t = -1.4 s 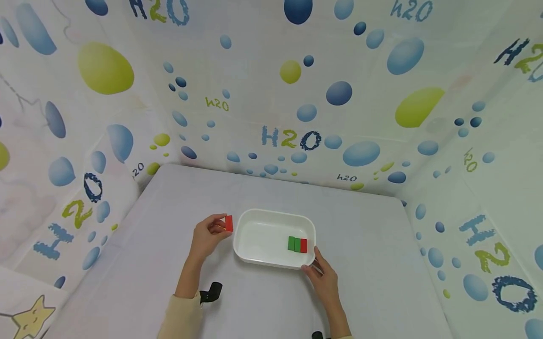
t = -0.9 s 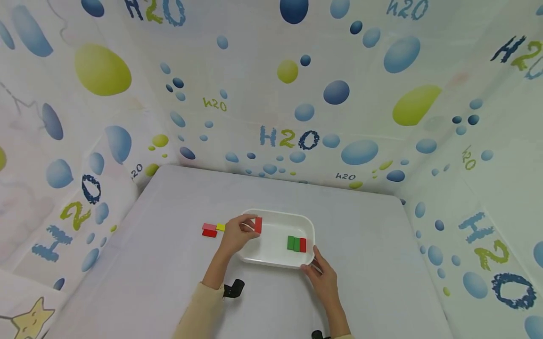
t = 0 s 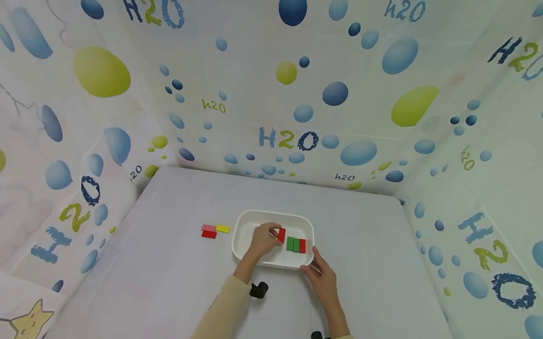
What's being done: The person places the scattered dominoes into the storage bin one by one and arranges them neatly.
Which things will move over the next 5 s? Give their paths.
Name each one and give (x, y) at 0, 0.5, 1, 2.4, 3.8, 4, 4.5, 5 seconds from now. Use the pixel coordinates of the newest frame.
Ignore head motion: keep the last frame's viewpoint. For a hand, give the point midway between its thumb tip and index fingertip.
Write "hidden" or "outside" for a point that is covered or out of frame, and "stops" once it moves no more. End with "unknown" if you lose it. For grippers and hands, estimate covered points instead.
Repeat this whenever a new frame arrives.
left hand: (275, 236) (276, 239) (276, 240) (275, 242) (228, 205) (204, 207) (194, 228) (200, 234)

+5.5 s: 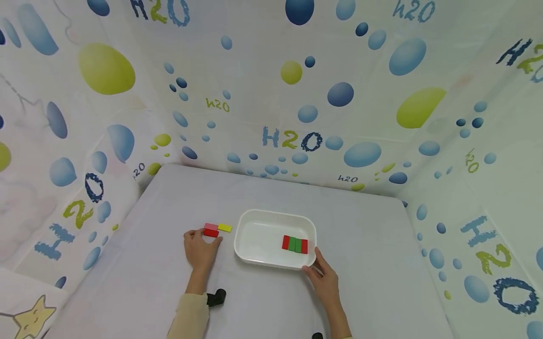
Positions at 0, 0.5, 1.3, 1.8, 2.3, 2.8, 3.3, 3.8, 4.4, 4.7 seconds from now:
red domino: (210, 233) (212, 233) (208, 235) (206, 235) (202, 227) (216, 215) (239, 213) (258, 219) (269, 228) (274, 233)
left hand: (205, 234) (204, 233) (199, 233) (197, 233) (192, 225) (207, 213) (230, 211) (251, 216) (262, 226) (266, 232)

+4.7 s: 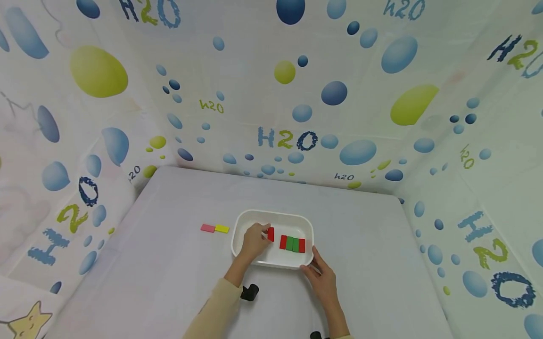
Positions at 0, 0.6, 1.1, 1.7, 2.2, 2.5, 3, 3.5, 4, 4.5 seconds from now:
red domino: (271, 234) (275, 237) (277, 239) stops
left hand: (263, 232) (268, 236) (270, 238) (271, 240) (271, 244) (270, 241) (263, 217) (228, 202) (203, 208) (197, 216)

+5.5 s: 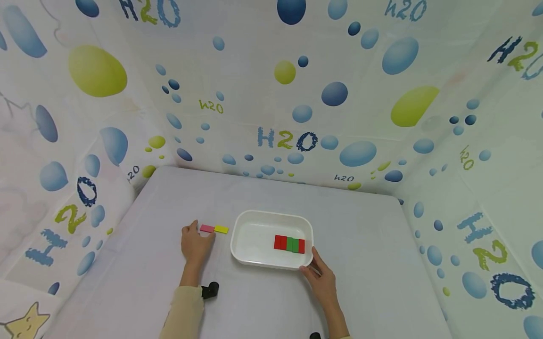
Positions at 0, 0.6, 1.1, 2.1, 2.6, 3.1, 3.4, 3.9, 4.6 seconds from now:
pink domino: (207, 228) (207, 228) (206, 228) (197, 230) (192, 230) (192, 226) (196, 218) (219, 210) (256, 219)
left hand: (198, 228) (200, 229) (199, 228) (189, 230) (184, 230) (182, 224) (188, 217) (211, 208) (248, 218)

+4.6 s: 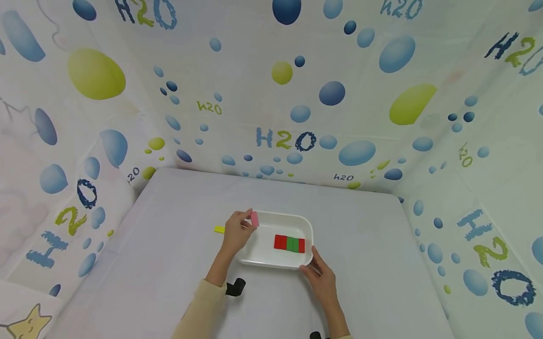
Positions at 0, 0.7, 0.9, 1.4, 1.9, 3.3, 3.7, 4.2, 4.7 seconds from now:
pink domino: (255, 218) (267, 232) (270, 236) (271, 240) stops
left hand: (247, 218) (260, 231) (262, 234) (263, 237) (264, 239) (259, 216) (221, 198) (206, 211) (211, 224)

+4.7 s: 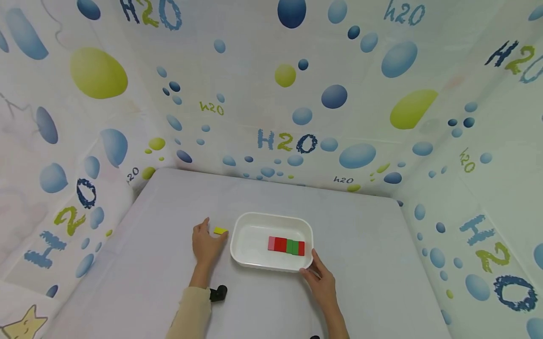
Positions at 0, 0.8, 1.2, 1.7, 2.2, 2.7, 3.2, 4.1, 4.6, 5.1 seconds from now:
yellow domino: (220, 231) (220, 231) (221, 231) (220, 230) (214, 230) (207, 226) (220, 212) (258, 225) (262, 233) (263, 237)
left hand: (211, 225) (213, 231) (213, 231) (212, 231) (205, 231) (199, 226) (212, 212) (249, 224) (253, 230) (254, 235)

